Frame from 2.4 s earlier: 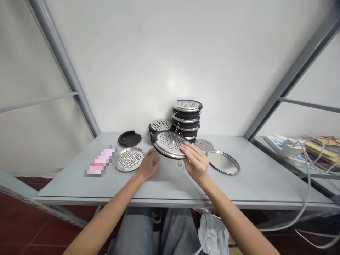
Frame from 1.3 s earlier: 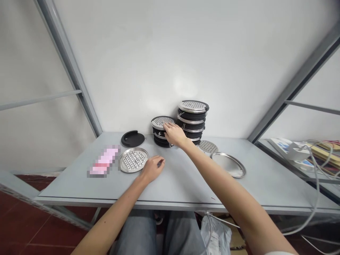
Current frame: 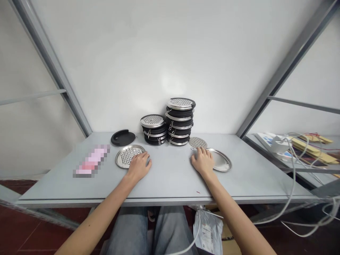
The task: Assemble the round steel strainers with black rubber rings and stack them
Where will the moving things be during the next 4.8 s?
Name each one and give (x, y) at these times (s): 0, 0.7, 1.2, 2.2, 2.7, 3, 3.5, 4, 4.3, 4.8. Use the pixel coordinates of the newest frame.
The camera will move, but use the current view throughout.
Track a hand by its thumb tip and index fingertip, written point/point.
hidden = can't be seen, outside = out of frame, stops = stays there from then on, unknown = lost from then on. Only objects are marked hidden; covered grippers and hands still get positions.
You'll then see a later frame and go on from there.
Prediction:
shallow steel dish: (218, 160) (168, 158) (162, 156) stops
flat steel mesh disc: (198, 143) (198, 143) (197, 144) (201, 140) (163, 158) stops
left hand: (150, 160)/(151, 158) (147, 157)/(152, 154) (157, 170)/(163, 166) (156, 166)/(160, 166) (156, 164)/(160, 156) (152, 160)/(156, 158) (150, 155)/(152, 149) (153, 162)/(155, 157) (154, 161)/(155, 157) (156, 161)/(157, 155)
right hand: (195, 155)/(197, 148) (172, 173)/(160, 169) (196, 148)/(200, 141) (204, 144)/(203, 144) (174, 162)/(172, 161) (171, 158)/(168, 157) (176, 154)/(174, 152) (175, 160)/(170, 159) (176, 160)/(171, 156) (176, 160)/(171, 152)

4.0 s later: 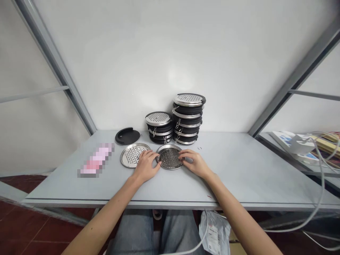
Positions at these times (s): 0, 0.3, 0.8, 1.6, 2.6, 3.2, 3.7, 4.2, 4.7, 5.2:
left hand: (159, 162)/(161, 157) (160, 161)/(161, 157) (162, 162)/(163, 154) (162, 164)/(165, 158) (160, 163)/(163, 158) (161, 165)/(164, 162) (161, 166)/(164, 161) (161, 165)/(164, 163) (158, 160)/(161, 153) (160, 163)/(161, 153)
right hand: (183, 160)/(178, 159) (184, 160)/(178, 156) (184, 160)/(177, 152) (178, 161)/(178, 155) (180, 158)/(175, 156) (180, 158)/(177, 157) (181, 159)/(178, 157) (180, 159)/(177, 153) (179, 160)/(175, 151) (179, 161)/(174, 153)

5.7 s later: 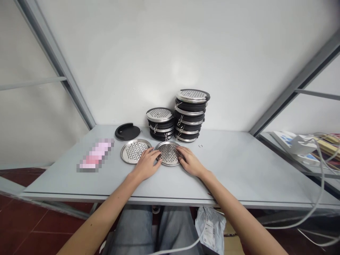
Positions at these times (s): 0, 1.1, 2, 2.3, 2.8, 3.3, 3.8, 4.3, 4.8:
left hand: (161, 159)/(163, 153) (160, 158)/(160, 150) (161, 159)/(161, 148) (166, 158)/(166, 145) (163, 157)/(162, 152) (159, 155)/(164, 152) (162, 158)/(163, 152) (161, 160)/(163, 154) (158, 158)/(160, 153)
right hand: (180, 157)/(174, 148) (174, 152)/(175, 144) (181, 148)/(177, 145) (181, 148)/(177, 146) (185, 148)/(181, 149) (182, 149)/(179, 146) (179, 153)/(178, 149) stops

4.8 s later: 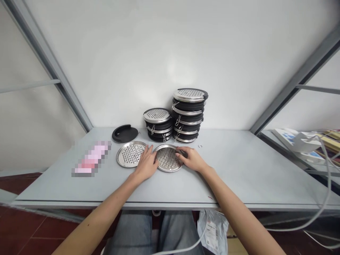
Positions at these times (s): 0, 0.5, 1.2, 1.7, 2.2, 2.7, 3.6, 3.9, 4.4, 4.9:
perforated steel lid: (132, 154) (132, 154) (132, 154) (132, 154) (132, 154) (132, 154) (133, 151) (134, 151) (153, 150) (168, 147)
left hand: (156, 160)/(158, 155) (154, 160)/(158, 153) (155, 159)/(159, 156) (156, 159)/(159, 161) (157, 155)/(160, 151) (154, 152)/(155, 153) (151, 155)/(133, 142) (150, 156)/(132, 142) (161, 164)/(153, 140) (165, 161)/(160, 137)
right hand: (178, 154)/(175, 150) (176, 155)/(174, 150) (175, 155)/(174, 149) (175, 157)/(174, 150) (182, 150)/(179, 148) (181, 152)/(179, 150) (184, 153)/(179, 150) (184, 152)/(179, 150) (180, 149)/(177, 148) (184, 145)/(179, 143)

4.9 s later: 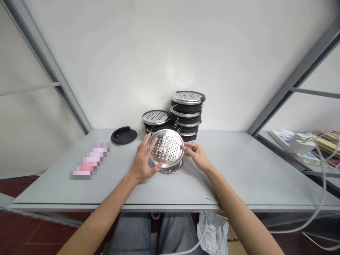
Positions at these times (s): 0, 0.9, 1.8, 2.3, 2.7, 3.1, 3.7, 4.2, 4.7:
shallow steel dish: (170, 164) (170, 164) (170, 164) (167, 162) (164, 153) (165, 156) (167, 152) (167, 156) (167, 161)
perforated steel lid: (166, 149) (168, 151) (167, 159) (168, 158) (165, 150) (167, 152) (167, 148) (169, 152) (168, 155)
left hand: (164, 163)/(158, 139) (154, 151)/(155, 148) (165, 175)/(161, 148) (167, 175)/(161, 152) (158, 153)/(158, 153) (160, 158)/(161, 151) (157, 153)/(156, 144) (156, 157)/(161, 151) (157, 163)/(163, 157)
right hand: (182, 147)/(177, 145) (182, 156)/(178, 152) (177, 157)/(176, 147) (176, 158)/(173, 150) (179, 154)/(176, 144) (179, 154)/(177, 149) (178, 153)/(175, 148) (183, 155)/(178, 144) (188, 150)/(181, 149)

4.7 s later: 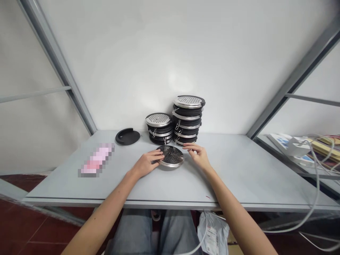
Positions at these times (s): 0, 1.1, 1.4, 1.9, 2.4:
shallow steel dish: (171, 159) (176, 164) (180, 162) (176, 160) (169, 162)
perforated steel lid: (171, 155) (176, 161) (180, 160) (176, 158) (170, 159)
black rubber ring holder: (127, 137) (133, 144) (149, 158) (161, 160) (159, 159)
left hand: (159, 162)/(165, 157) (133, 154)/(137, 150) (148, 169)/(150, 159) (160, 165)/(161, 150) (160, 174)/(161, 155)
right hand: (189, 151)/(183, 149) (178, 179)/(179, 159) (180, 174)/(180, 158) (176, 172)/(174, 162) (178, 164)/(177, 151)

